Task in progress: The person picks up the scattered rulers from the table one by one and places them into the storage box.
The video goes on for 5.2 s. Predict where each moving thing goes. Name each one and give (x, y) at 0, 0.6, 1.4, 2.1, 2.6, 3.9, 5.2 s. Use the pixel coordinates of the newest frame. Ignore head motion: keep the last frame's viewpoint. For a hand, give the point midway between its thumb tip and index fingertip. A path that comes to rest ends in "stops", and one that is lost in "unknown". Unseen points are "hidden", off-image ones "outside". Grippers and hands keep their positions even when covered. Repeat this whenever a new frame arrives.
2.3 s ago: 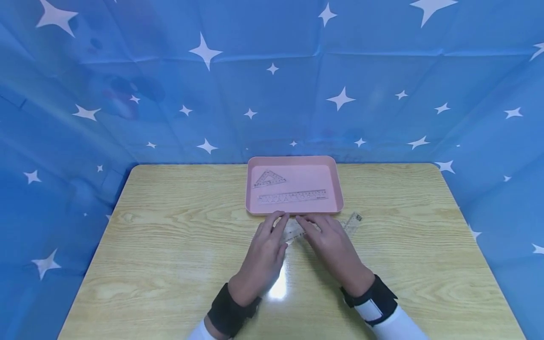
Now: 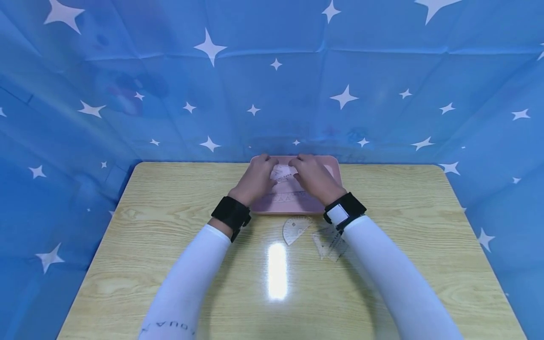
left hand: (277, 172) (273, 169) (273, 176) (273, 177) (274, 176) (285, 200) (288, 231)
right hand: (290, 171) (287, 171) (291, 177) (313, 179) (319, 191) (299, 230) (298, 233)

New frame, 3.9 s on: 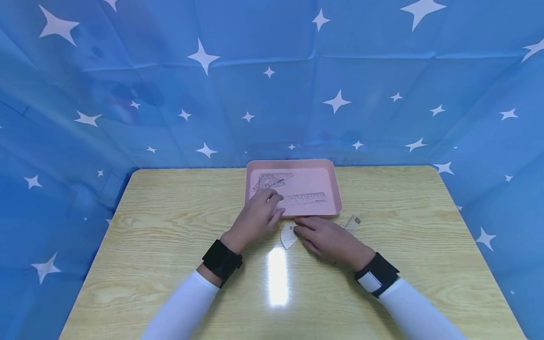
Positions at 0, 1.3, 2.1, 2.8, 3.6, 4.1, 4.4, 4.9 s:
clear semicircular protractor: (291, 234) (291, 235) (290, 234) (288, 233) (287, 233) (285, 227) (283, 219) (281, 202)
left hand: (282, 204) (285, 234) (285, 233) (280, 237) (279, 234) (283, 228) (279, 217) (273, 200)
right hand: (296, 233) (295, 236) (293, 232) (293, 235) (291, 232) (289, 229) (289, 220) (285, 201)

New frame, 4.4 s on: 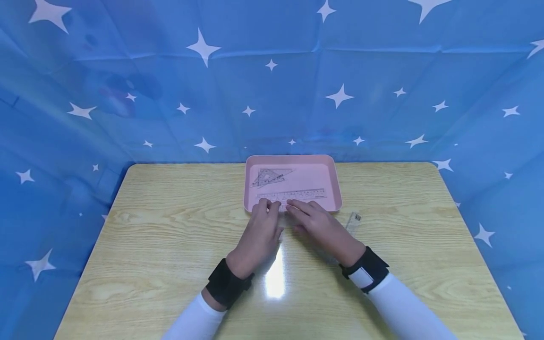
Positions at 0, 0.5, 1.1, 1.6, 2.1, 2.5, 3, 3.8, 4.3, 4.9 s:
clear semicircular protractor: (284, 216) (281, 199) (280, 184) (278, 175) stops
left hand: (280, 213) (274, 196) (272, 183) (270, 179) (266, 175) (266, 178) (265, 177) (264, 176) (265, 173) (277, 187)
right hand: (289, 217) (285, 198) (286, 183) (283, 176) (280, 176) (282, 179) (279, 178) (293, 175) (304, 175) (316, 183)

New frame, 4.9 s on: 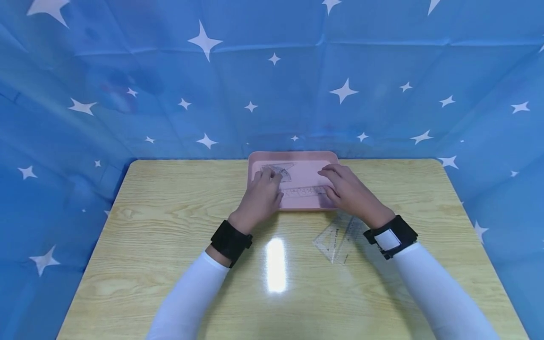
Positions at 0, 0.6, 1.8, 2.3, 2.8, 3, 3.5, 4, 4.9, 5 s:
clear triangular set square: (327, 243) (327, 243) (326, 243) (320, 246) (317, 242) stops
left hand: (279, 184) (282, 194) (302, 227) (308, 244) (308, 249) (304, 243) (302, 243) (303, 243) (309, 235) (309, 234)
right hand: (319, 180) (330, 197) (330, 233) (328, 235) stops

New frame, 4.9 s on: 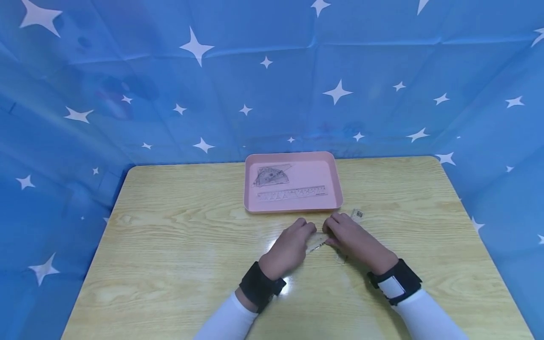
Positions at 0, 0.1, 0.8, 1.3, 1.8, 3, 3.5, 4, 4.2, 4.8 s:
clear triangular set square: (314, 241) (314, 240) (311, 237) (307, 228) (298, 211) (283, 181) (281, 175) (279, 174) stops
left hand: (307, 236) (307, 235) (307, 229) (301, 219) (293, 207) (277, 183) (276, 179) (272, 178) (271, 177) (267, 176)
right hand: (324, 235) (323, 235) (319, 233) (314, 224) (306, 209) (291, 180) (291, 175) (290, 173) stops

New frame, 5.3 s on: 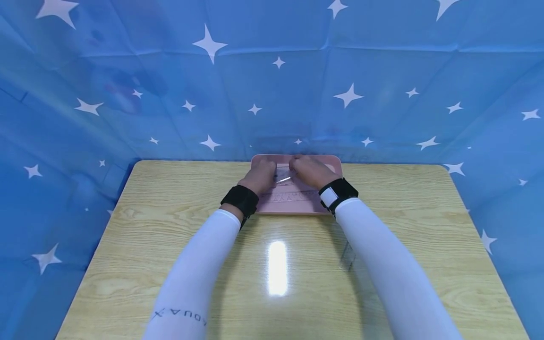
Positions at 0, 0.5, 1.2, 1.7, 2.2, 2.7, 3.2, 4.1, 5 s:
left hand: (272, 179) (272, 179) (273, 177) (276, 175) (284, 174) (297, 189) (314, 214) (334, 257) (340, 275)
right hand: (297, 171) (296, 173) (299, 175) (297, 170) (313, 169) (341, 182) (352, 203) (350, 224) (349, 225)

